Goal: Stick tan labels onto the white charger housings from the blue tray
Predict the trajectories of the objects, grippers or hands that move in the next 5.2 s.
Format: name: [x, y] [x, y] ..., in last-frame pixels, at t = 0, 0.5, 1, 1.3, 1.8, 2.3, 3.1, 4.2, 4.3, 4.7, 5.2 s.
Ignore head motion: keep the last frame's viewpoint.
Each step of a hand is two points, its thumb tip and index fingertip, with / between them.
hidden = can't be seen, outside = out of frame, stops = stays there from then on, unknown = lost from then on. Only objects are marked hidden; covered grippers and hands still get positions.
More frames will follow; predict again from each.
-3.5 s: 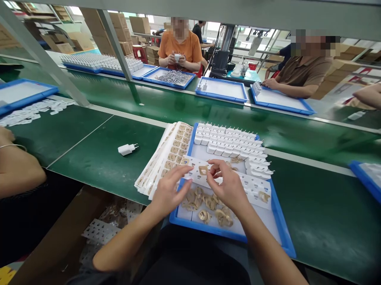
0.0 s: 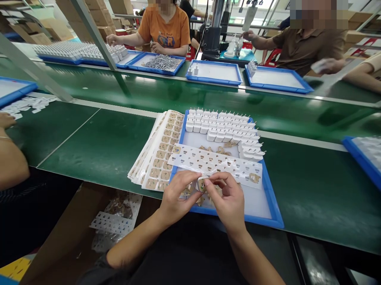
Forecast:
white charger housing: [202, 184] [201, 182] [203, 179] [205, 178] [204, 176] [203, 180] [202, 181] [102, 130] [101, 131] [95, 133] [95, 133]
left hand: [201, 189]/[202, 175] [200, 186]/[201, 175] [200, 185]/[197, 174] [203, 185]/[201, 176] [202, 187]/[203, 183] [201, 188]/[195, 175] [202, 188]/[201, 181] [111, 133]/[100, 130] unknown
right hand: [207, 180]/[209, 180] [204, 179]/[208, 170] [206, 179]/[203, 171] [207, 178]/[205, 175] [207, 179]/[204, 178] [210, 181]/[206, 181] [209, 176]/[207, 176] [199, 153]/[196, 148] [196, 152]/[193, 147] [198, 149]/[193, 148] [183, 152]/[179, 150]

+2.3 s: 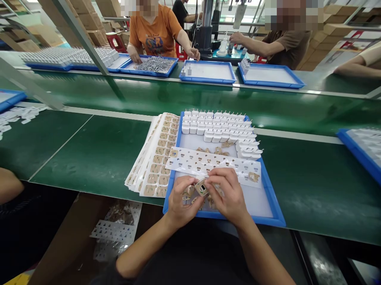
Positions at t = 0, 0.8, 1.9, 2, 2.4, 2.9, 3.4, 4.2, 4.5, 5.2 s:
white charger housing: [201, 186] [199, 188] [95, 138] [94, 138] [86, 142] [86, 142] [86, 142] [86, 142] [86, 142] hidden
tan label: [174, 154] [174, 154] [174, 154] [174, 154] [174, 154] [174, 154] [174, 163] [177, 162] [177, 163] [180, 165]
left hand: [200, 192]/[193, 179] [201, 191]/[199, 185] [105, 140]/[94, 138] unknown
right hand: [208, 185]/[204, 185] [208, 180]/[205, 179] [197, 155]/[193, 150] [194, 154]/[190, 149] [195, 151]/[190, 151] [180, 156]/[176, 153] [176, 159]/[172, 159] [179, 158]/[176, 160] [179, 159]/[176, 162] [177, 161]/[179, 162]

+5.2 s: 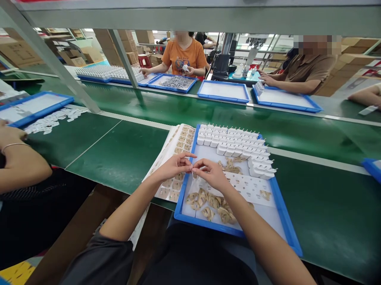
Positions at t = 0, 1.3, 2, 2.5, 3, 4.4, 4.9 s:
white charger housing: [221, 150] [221, 150] [218, 159] [216, 189] [216, 196] [218, 200] [215, 197]
tan label: [194, 173] [233, 176] [246, 191] [239, 206] [241, 201] [230, 195] [227, 192]
left hand: [195, 168]/[197, 158] [196, 150]/[198, 145] [221, 159]/[215, 153] [217, 201]/[213, 178] [217, 204]/[217, 186] [216, 202]/[220, 191] [212, 201]/[214, 186]
right hand: [193, 169]/[194, 170] [238, 175]/[235, 173] [242, 191]/[240, 191] [227, 207]/[227, 208] [234, 202]/[234, 204] [225, 194]/[227, 195] [216, 201]/[218, 187]

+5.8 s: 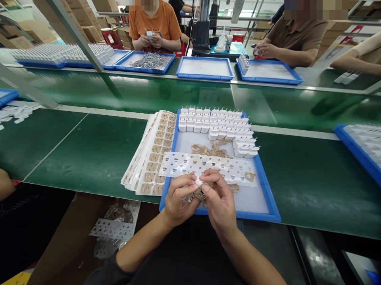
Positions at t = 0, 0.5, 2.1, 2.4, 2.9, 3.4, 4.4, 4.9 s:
white charger housing: [199, 188] [200, 189] [89, 136] [86, 135] [86, 135] [86, 135] hidden hidden
nearly empty white label backing sheet: [208, 167] [208, 167] [211, 156] [210, 141] [63, 174] [109, 228] [106, 230] [106, 230]
full sheet of tan labels: [157, 152] [157, 152] [157, 152] [157, 152] [157, 152] [157, 152] [151, 153] [181, 187]
left hand: [200, 189]/[198, 188] [201, 191]/[197, 189] [100, 127]/[91, 127] [187, 159]/[177, 119] outside [101, 224]/[94, 228] [118, 170]/[133, 164] [160, 153]/[132, 129]
right hand: [204, 185]/[202, 182] [208, 187]/[200, 183] [216, 148]/[215, 151] [218, 140]/[214, 141] unknown

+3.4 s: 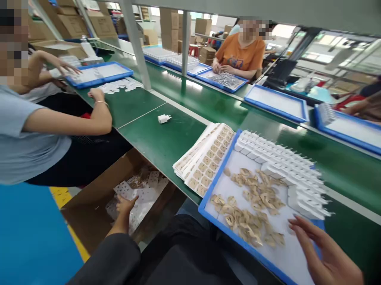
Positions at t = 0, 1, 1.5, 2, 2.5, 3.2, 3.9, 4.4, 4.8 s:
white charger housing: hidden hidden hidden hidden hidden hidden hidden [309, 220] [276, 226]
tan label: hidden hidden [275, 234] [290, 239] [289, 242] [294, 250] [310, 257] [317, 259] [293, 251]
full sheet of tan labels: [211, 159] [212, 157] [233, 204] [245, 197] [249, 202] [259, 209] [257, 201] stops
left hand: [132, 187]/[126, 187] [187, 158]/[191, 158] [223, 162]/[213, 133] [284, 225]/[282, 226] [287, 231]/[278, 232] [291, 238]/[282, 239] [297, 211]/[307, 200] [309, 225]/[305, 206] [278, 237]/[269, 212]

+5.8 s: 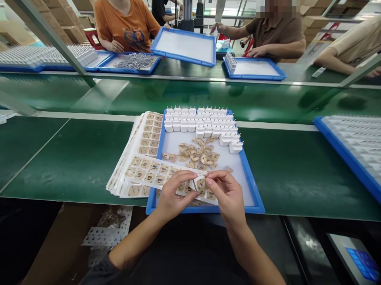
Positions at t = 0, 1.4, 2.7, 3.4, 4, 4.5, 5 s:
white charger housing: [199, 184] [194, 182] [194, 188] [176, 175] [112, 156] [65, 143] [65, 143]
tan label: [201, 184] [196, 184] [197, 191] hidden hidden hidden hidden
full sheet of tan labels: [168, 177] [168, 177] [168, 177] [168, 177] [175, 181] [169, 182] [168, 181]
left hand: [197, 189]/[197, 176] [194, 188]/[191, 181] [194, 192]/[190, 193] [180, 183]/[170, 163] unknown
right hand: [208, 178]/[208, 179] [196, 184]/[200, 173] [200, 188]/[194, 181] [225, 169]/[222, 168] [213, 173]/[214, 177] [212, 175]/[206, 174] [211, 180]/[206, 180]

